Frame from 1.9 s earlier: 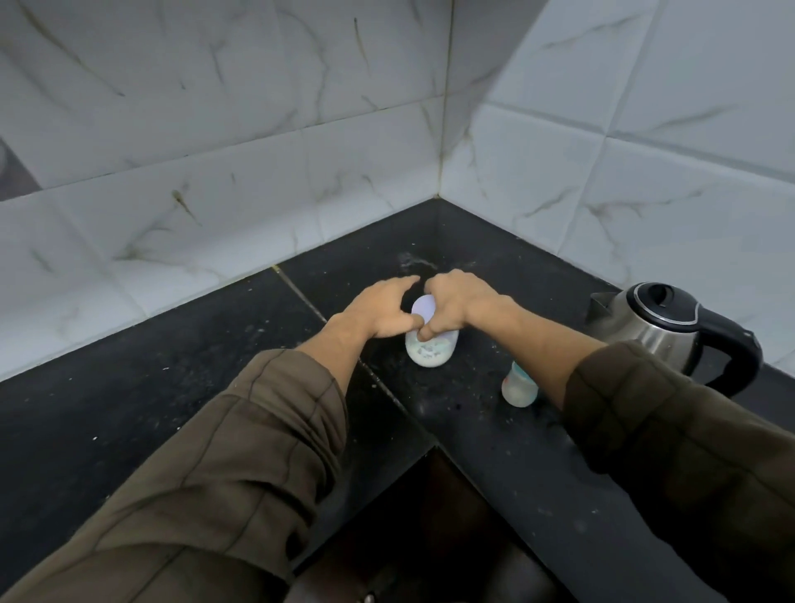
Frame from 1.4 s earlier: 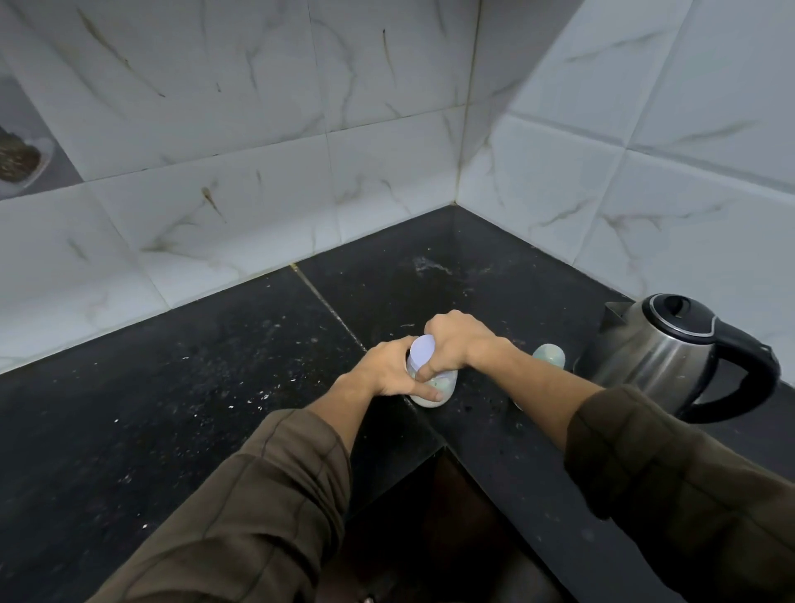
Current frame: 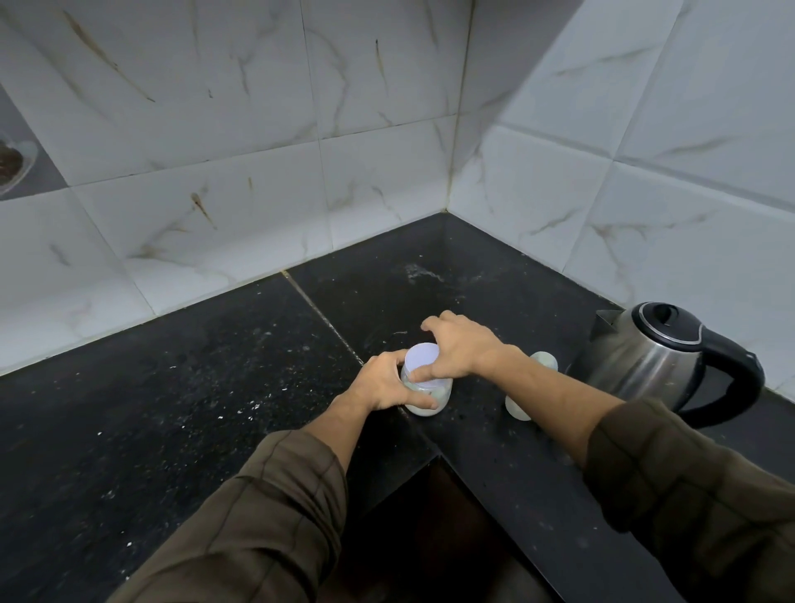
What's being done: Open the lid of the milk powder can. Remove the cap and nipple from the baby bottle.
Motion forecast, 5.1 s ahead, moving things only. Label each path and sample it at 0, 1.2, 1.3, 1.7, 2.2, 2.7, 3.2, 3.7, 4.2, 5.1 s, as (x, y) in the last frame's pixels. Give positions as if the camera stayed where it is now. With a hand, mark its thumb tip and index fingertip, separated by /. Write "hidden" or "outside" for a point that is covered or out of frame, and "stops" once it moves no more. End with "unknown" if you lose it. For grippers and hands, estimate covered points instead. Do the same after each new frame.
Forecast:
lavender jar lid: (424, 359) (420, 338) (424, 318) (454, 348) (456, 358) stops
translucent baby bottle: (518, 407) (518, 407) (518, 407) (518, 407) (518, 407) (518, 407) (522, 389) (524, 380) (515, 377) (526, 383)
clear dome bottle cap: (544, 363) (544, 363) (544, 363) (544, 363) (544, 363) (548, 357) (552, 350) (562, 342) (604, 410) (631, 475)
bottle nipple with teal ring: (535, 379) (535, 379) (535, 379) (535, 379) (535, 379) (535, 379) (539, 366) (540, 354) (533, 348) (548, 350)
left hand: (435, 406)/(425, 370) (434, 408)/(424, 371) (435, 408)/(429, 365) (432, 414)/(431, 363) (449, 366)/(414, 303) (552, 392)/(518, 321) (554, 389)/(531, 363) (556, 377)/(543, 358) (551, 369)/(529, 348) (566, 377)/(542, 355)
right hand: (417, 379)/(424, 330) (410, 359)/(401, 318) (416, 331)/(414, 295) (453, 366)/(464, 348) (477, 333)/(482, 321) (529, 382)/(541, 358) (533, 354)/(550, 355) (552, 359)/(548, 345) (594, 419)/(580, 394) (568, 370)/(571, 349)

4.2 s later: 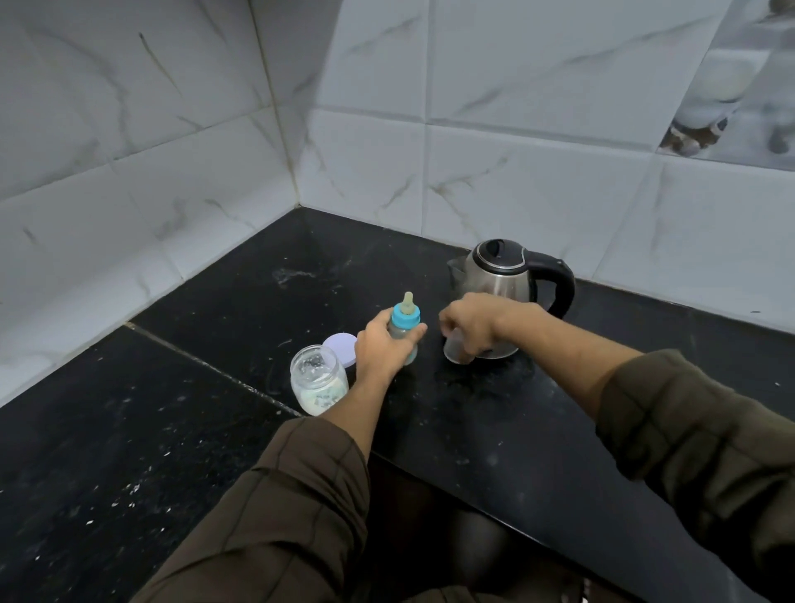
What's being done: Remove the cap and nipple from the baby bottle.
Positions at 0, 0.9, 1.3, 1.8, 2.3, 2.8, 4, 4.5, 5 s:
clear dome bottle cap: (457, 348) (477, 403) stops
bottle nipple with teal ring: (406, 312) (418, 309) (416, 306) (407, 304) (411, 311) (409, 315) (440, 379) (451, 388) (454, 396)
left hand: (425, 325)/(404, 313) (438, 327)/(416, 315) (435, 323)/(416, 312) (430, 325)/(409, 314) (432, 332)/(409, 317) (434, 336)/(409, 319) (424, 323)/(395, 314) (432, 342)/(403, 333) (430, 360)/(404, 344)
right hand: (469, 354)/(454, 338) (437, 321)/(435, 302) (405, 306)/(430, 303) (403, 318)/(412, 292) (406, 316)/(416, 298) (403, 318)/(422, 307) (448, 391)/(442, 368) (458, 399)/(453, 373) (453, 400)/(449, 369)

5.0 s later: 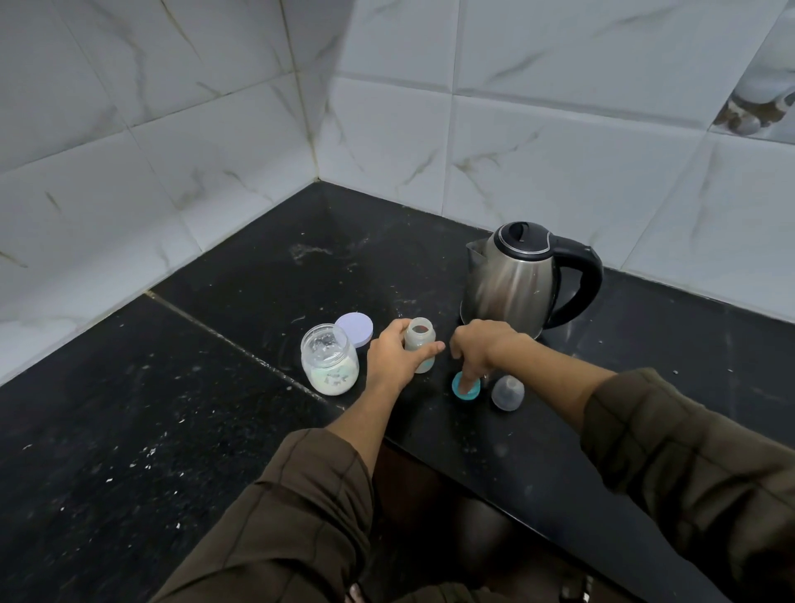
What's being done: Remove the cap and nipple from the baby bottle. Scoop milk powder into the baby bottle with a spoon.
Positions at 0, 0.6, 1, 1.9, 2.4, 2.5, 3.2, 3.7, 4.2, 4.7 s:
clear milk powder jar: (329, 361) (329, 361) (329, 361) (313, 299) (310, 289) (310, 289) (325, 285) (321, 285) (321, 292) (325, 306)
small mint measuring spoon: hidden hidden hidden hidden hidden hidden hidden (331, 280) (342, 288) (335, 301)
left hand: (443, 347)/(417, 329) (372, 255)/(354, 248) (335, 362)/(293, 308) (344, 319)/(312, 272) (351, 311)/(312, 261) (350, 310)/(313, 262) (354, 306)/(328, 258) (348, 306)/(314, 261) (348, 311)/(317, 271) (352, 324)/(322, 286)
right hand: (465, 389)/(462, 357) (408, 270)/(397, 276) (340, 303)/(319, 315) (344, 327)/(343, 323) (333, 311)/(342, 309) (332, 310)/(335, 306) (353, 281)/(350, 288) (358, 263)/(346, 269) (367, 279)/(364, 274) (353, 285)/(341, 293)

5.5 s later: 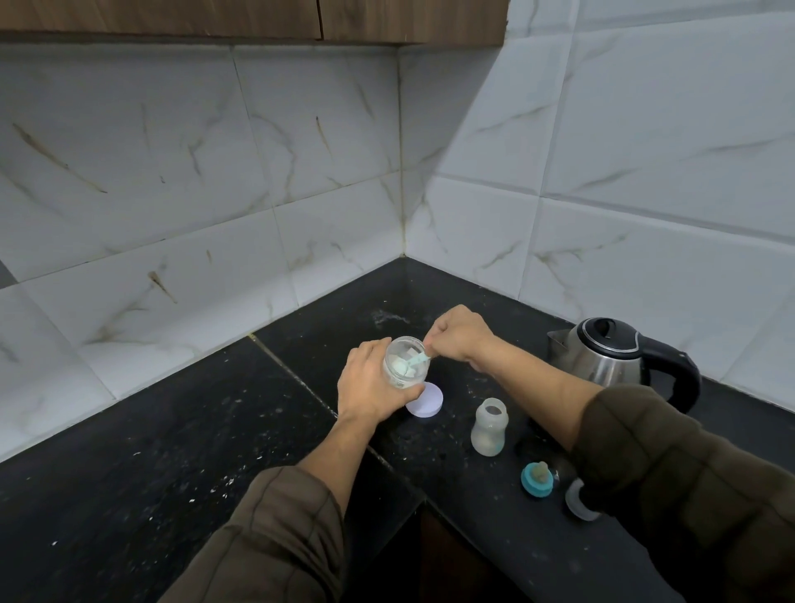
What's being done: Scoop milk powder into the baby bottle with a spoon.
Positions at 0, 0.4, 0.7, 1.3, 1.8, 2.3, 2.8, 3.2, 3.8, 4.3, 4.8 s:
clear milk powder jar: (405, 363) (402, 364) (397, 372) (392, 384) (389, 406) stops
translucent baby bottle: (489, 428) (489, 428) (489, 428) (489, 428) (489, 428) (489, 428) (489, 428) (491, 426) (489, 389) (491, 377) (481, 402)
small mint measuring spoon: (415, 359) (417, 362) (416, 370) (412, 380) (414, 371) (429, 361) (506, 360) (517, 390) (509, 366) (506, 353) (513, 351)
left hand: (424, 384)/(398, 349) (426, 385)/(399, 350) (421, 393)/(392, 356) (416, 408)/(389, 375) (412, 417)/(385, 389) (419, 414)/(352, 356) (512, 416)/(442, 351) (510, 440)/(485, 413) (506, 396)/(484, 374) (508, 383)/(485, 361) (499, 415)/(478, 393)
right hand: (439, 353)/(433, 352) (443, 358)/(439, 354) (442, 364)/(437, 359) (435, 371)/(430, 366) (438, 368)/(433, 362) (455, 358)/(452, 352) (536, 365)/(535, 360) (544, 391)/(546, 385) (534, 364)/(527, 367) (541, 354)/(531, 362) (546, 352)/(538, 352)

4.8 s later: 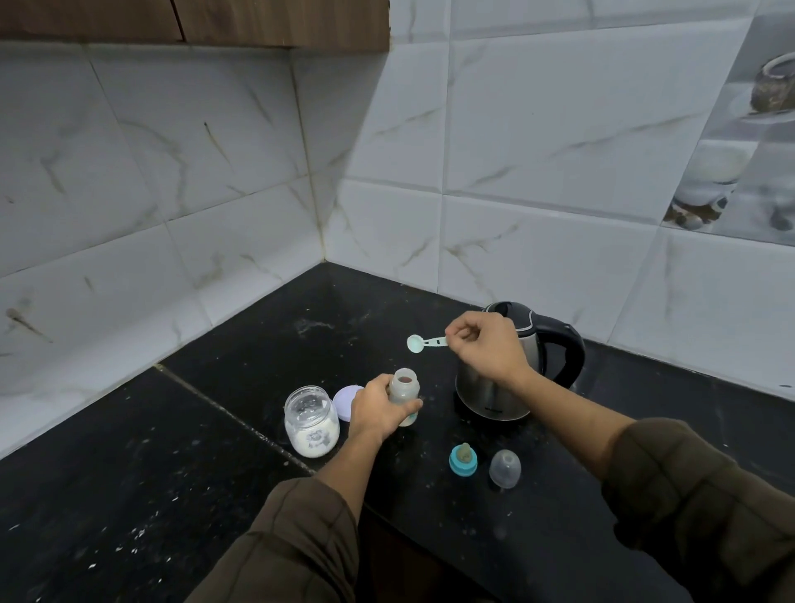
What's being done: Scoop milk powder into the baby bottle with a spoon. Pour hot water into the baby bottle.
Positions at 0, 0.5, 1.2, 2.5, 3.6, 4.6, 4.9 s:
small mint measuring spoon: (426, 343) (416, 360) (320, 363) hidden hidden hidden hidden
steel electric kettle with black handle: (503, 361) (503, 361) (503, 361) (503, 361) (511, 364) (481, 346) (474, 350)
left hand: (422, 406)/(402, 388) (421, 423)/(399, 404) (282, 304)/(293, 323) (310, 310)/(318, 335) (478, 316)/(471, 328) (425, 393)/(389, 359) (421, 423)/(395, 393)
right hand: (455, 340)/(448, 341) (444, 358)/(438, 358) (342, 345)/(330, 353) (339, 349)/(334, 356) (537, 309)/(556, 344) (483, 277)/(509, 301) (466, 279)/(497, 297)

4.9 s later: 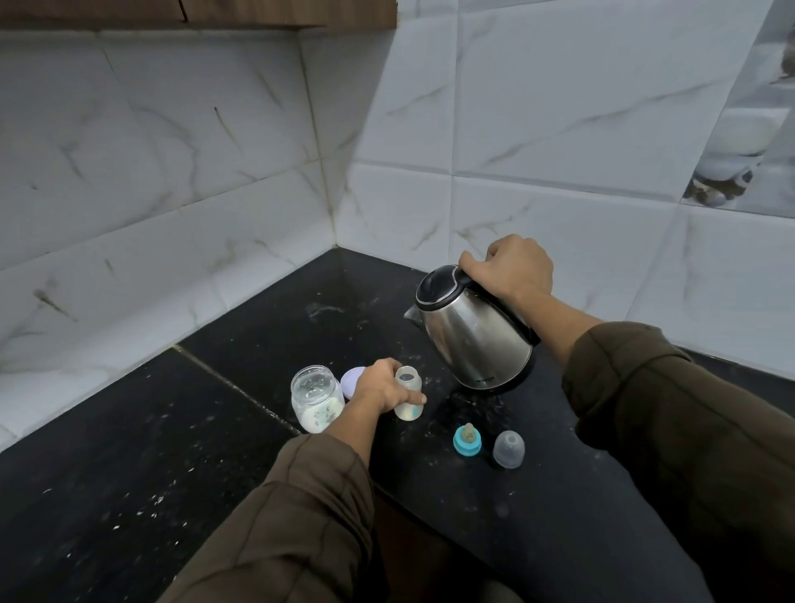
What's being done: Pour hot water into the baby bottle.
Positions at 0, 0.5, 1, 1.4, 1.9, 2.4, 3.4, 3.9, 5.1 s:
translucent baby bottle: (407, 393) (401, 361) (401, 353) (404, 355) (403, 355) (406, 357) (407, 359) stops
steel electric kettle with black handle: (475, 329) (470, 328) (469, 313) (467, 309) (467, 308) (469, 305) (467, 307) stops
left hand: (425, 403)/(401, 375) (415, 365)/(400, 355) (415, 358)/(399, 345) (417, 361)/(399, 349) (417, 361)/(400, 348) (420, 362)/(401, 348) (420, 366)/(403, 351) stops
right hand: (469, 259)/(500, 277) (451, 258)/(477, 273) (435, 253)/(465, 261) (425, 254)/(454, 259) (424, 252)/(453, 258) (424, 253)/(454, 257) (423, 257)/(453, 261) stops

